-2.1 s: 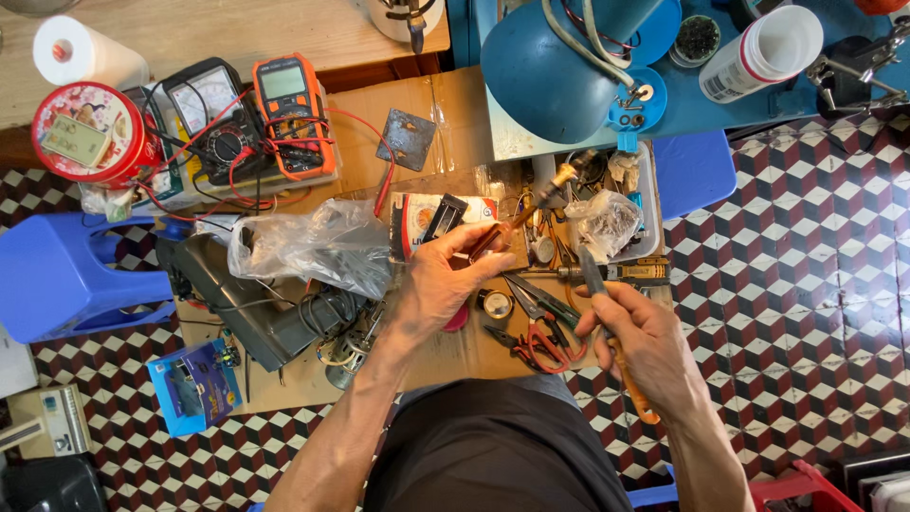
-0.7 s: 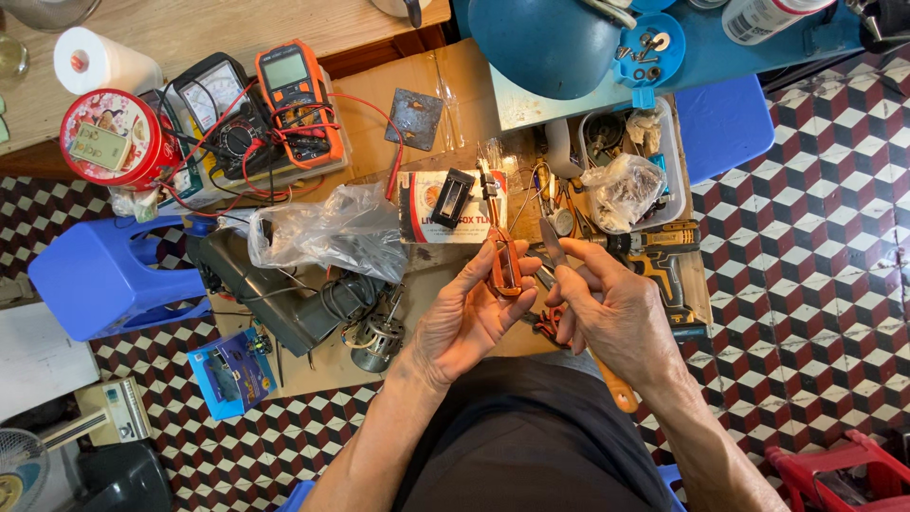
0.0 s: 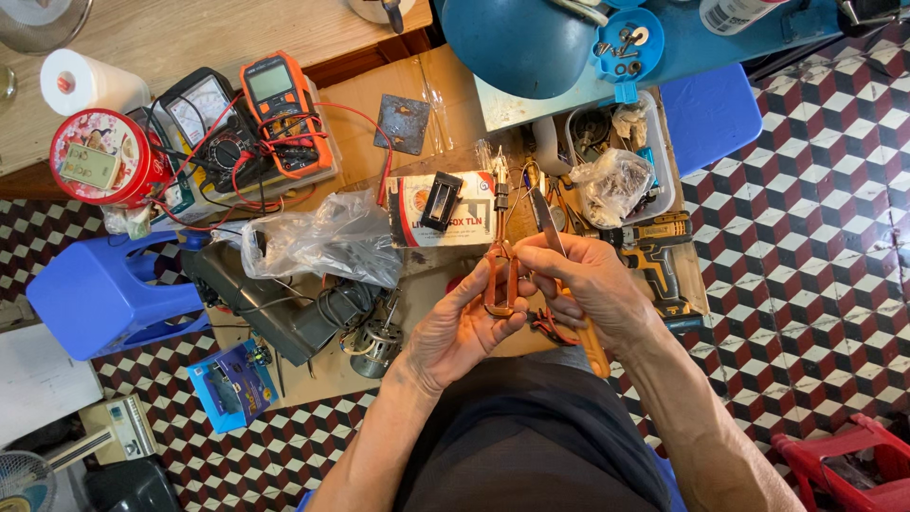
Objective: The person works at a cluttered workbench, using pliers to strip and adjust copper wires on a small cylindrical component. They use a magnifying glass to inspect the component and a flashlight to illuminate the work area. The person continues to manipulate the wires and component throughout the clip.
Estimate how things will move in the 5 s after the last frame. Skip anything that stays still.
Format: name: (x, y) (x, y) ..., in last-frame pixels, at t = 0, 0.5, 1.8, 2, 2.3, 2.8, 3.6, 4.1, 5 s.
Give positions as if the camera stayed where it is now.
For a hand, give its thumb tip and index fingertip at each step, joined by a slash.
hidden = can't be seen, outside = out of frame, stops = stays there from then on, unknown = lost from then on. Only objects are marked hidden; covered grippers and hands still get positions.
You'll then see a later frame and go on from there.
copper wire component with cylindrical tip: (500, 245) (507, 245) (520, 166) (514, 152) (503, 152) (503, 152) (502, 160) (511, 179) (487, 205)
orange-handled knife: (572, 290) (571, 287) (565, 218) (562, 198) (555, 191) (553, 196) (541, 235) (542, 280) (550, 283)
left hand: (478, 267)/(513, 261) (492, 271)/(521, 269) (505, 191)/(487, 161) (512, 165)/(486, 130) (517, 155)/(488, 119) (517, 152)/(487, 114) (480, 169)/(467, 143) (475, 168)/(486, 150) (441, 183)/(455, 158)
right hand: (529, 248)/(519, 264) (533, 247)/(522, 258) (559, 153)/(544, 171) (556, 135)/(537, 148) (549, 136)/(537, 145) (550, 138)/(537, 148) (551, 159)/(532, 180) (540, 285)/(547, 269) (725, 36)/(715, 36)

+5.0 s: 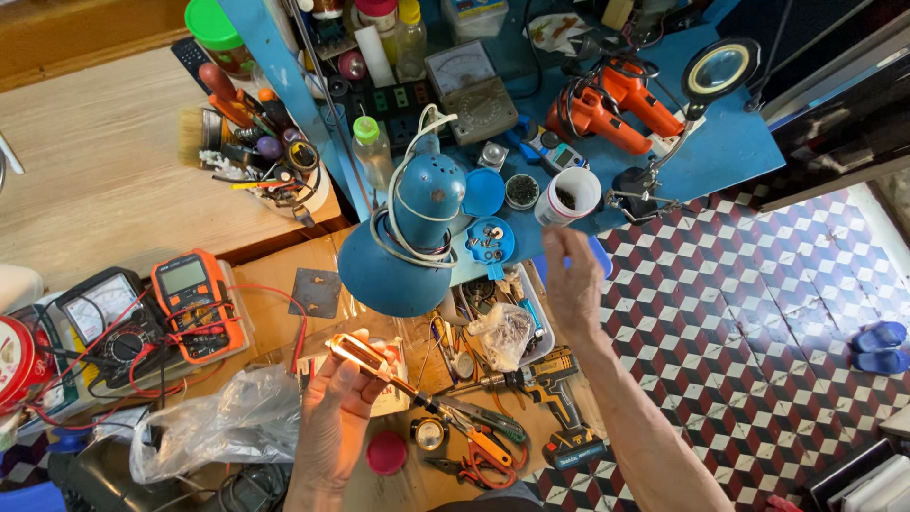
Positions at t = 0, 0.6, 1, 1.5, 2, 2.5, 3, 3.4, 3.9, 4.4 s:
copper wire component with cylindrical tip: (392, 378) (318, 412) (360, 425) (396, 396) (397, 367) (401, 347) stops
black flashlight with white label: (428, 434) (428, 434) (424, 433) outside outside (469, 392) (455, 397) (441, 404) (441, 409) (435, 410)
left hand: (347, 367)/(361, 337) (254, 409)/(267, 374) (316, 423)/(334, 384) (362, 399)/(367, 365) (366, 380)/(367, 340) (382, 360)/(379, 332) (388, 364)/(384, 336) (391, 365)/(385, 338) stops
right hand: (552, 237)/(548, 233) (512, 366)/(509, 363) (418, 441)/(426, 408) outside/(513, 477) outside/(499, 477) (452, 404)/(495, 319) (442, 403)/(470, 323) (425, 409)/(453, 334) stops

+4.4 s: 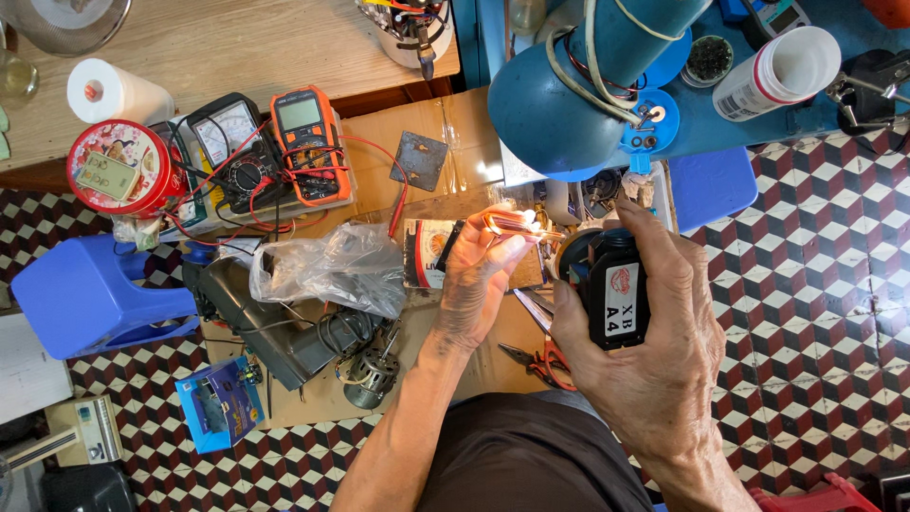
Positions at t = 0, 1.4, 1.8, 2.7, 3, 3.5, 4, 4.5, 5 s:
copper wire component with cylindrical tip: (520, 229) (520, 226) (525, 227) (515, 224) (502, 224) (513, 222) (498, 228) (506, 232) (511, 237)
black flashlight with white label: (606, 284) (611, 276) (609, 274) (513, 317) (515, 319) (516, 319) (590, 313) (647, 264) (651, 256)
left hand: (513, 245)/(507, 215) (507, 240)/(505, 212) (513, 241)/(509, 208) (489, 232)/(482, 201) (475, 231)/(471, 202) (488, 221)/(488, 190) (469, 230)/(465, 197) (476, 237)/(473, 205) (476, 237)/(475, 207)
right hand: (564, 292)/(636, 202) (568, 293)/(637, 201) (568, 289)/(637, 197) (509, 340)/(503, 310) (506, 340)/(503, 308) (497, 327)/(501, 297) (599, 301)/(588, 296) (635, 259)/(656, 242) outside

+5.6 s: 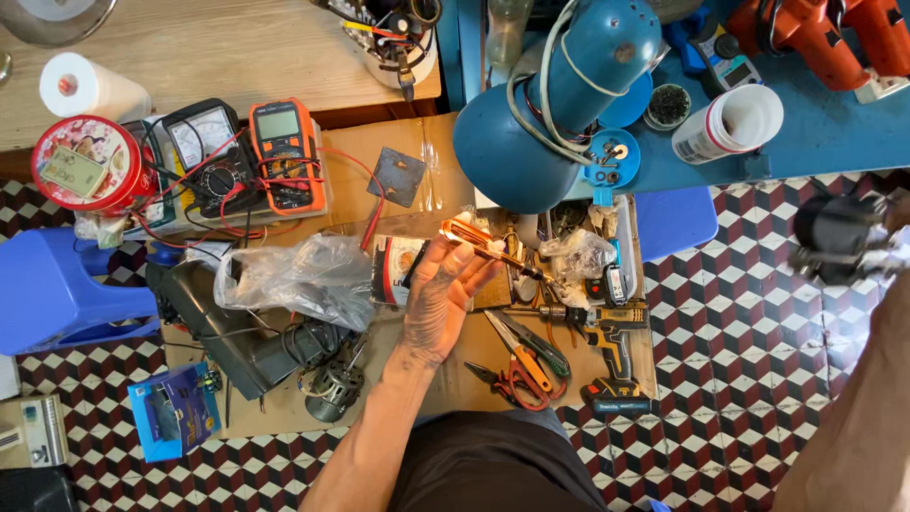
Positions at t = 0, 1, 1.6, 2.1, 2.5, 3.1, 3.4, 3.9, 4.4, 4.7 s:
copper wire component with cylindrical tip: (492, 252) (487, 242) (484, 236) (485, 235) (488, 231) (493, 226) (494, 227) (493, 227) (489, 226) (486, 223)
magnifying glass on metal stand: (845, 239) (503, 268) (505, 265) (505, 267) (510, 264) (516, 261) (516, 262) (512, 262) (501, 252) (498, 245)
left hand: (463, 253)/(469, 229) (466, 251)/(476, 220) (464, 247)/(476, 217) (465, 244)/(479, 211) (471, 239)/(489, 208) (474, 236)/(486, 204) (474, 237)/(487, 208) (471, 239)/(483, 204) (465, 242)/(481, 204) (465, 237)/(472, 202)
right hand: outside/(892, 185) (543, 311)/(543, 282) (547, 310)/(549, 282) (549, 315)/(550, 284) (550, 312)/(554, 278) (554, 310)/(559, 276) (553, 312)/(559, 278) (550, 312)/(556, 277) (540, 297)/(545, 264) (534, 292)/(538, 260)

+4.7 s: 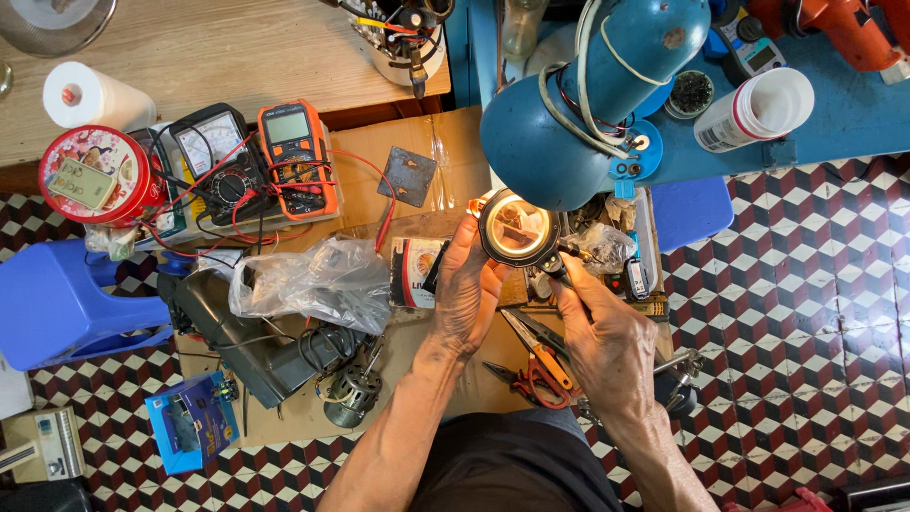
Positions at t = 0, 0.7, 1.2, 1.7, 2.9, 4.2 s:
copper wire component with cylindrical tip: (508, 220) (487, 220) (482, 220) (481, 223) (473, 234) (527, 357)
magnifying glass on metal stand: (535, 245) (511, 235) (508, 233) (503, 236) (540, 296) (643, 324)
left hand: (488, 236)/(491, 200) (467, 222)/(473, 197) (463, 225)/(465, 192) (459, 229)/(460, 193) (441, 223)/(461, 199) (557, 323)/(564, 334)
right hand: (560, 290)/(563, 256) (541, 279)/(545, 244) (536, 276)/(540, 242) (532, 279)/(536, 246) (571, 339)/(569, 304) (590, 338)/(580, 333)

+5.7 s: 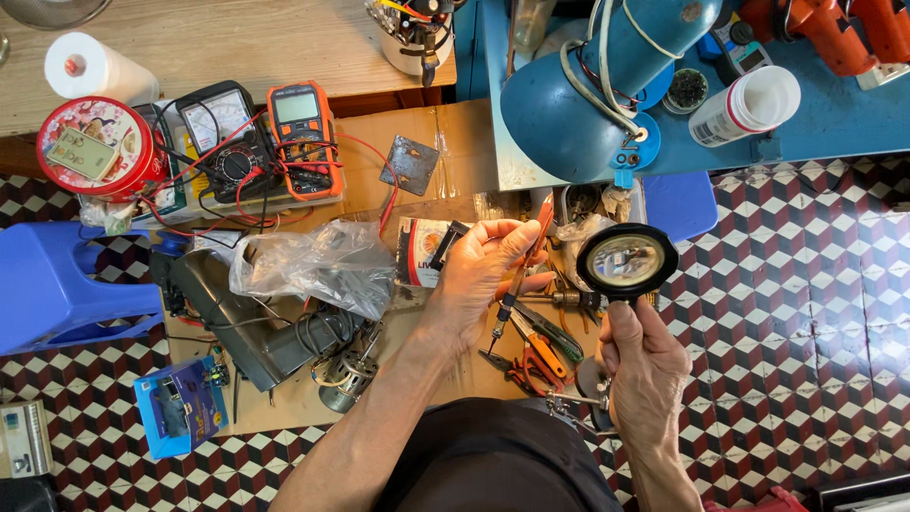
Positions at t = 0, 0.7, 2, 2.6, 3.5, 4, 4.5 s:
copper wire component with cylindrical tip: (518, 280) (495, 269) (519, 243) (515, 243) (491, 278) stops
magnifying glass on metal stand: (627, 279) (584, 248) (636, 237) (595, 225) (529, 251) stops
left hand: (529, 226)/(527, 230) (496, 225)/(497, 229) (529, 242)/(507, 227) (523, 242)/(502, 229) (502, 229)/(492, 225) stops
right hand: (621, 311)/(602, 299) (580, 286)/(567, 283) (624, 272)/(615, 263) (592, 262)/(584, 244) (540, 286)/(535, 260) stops

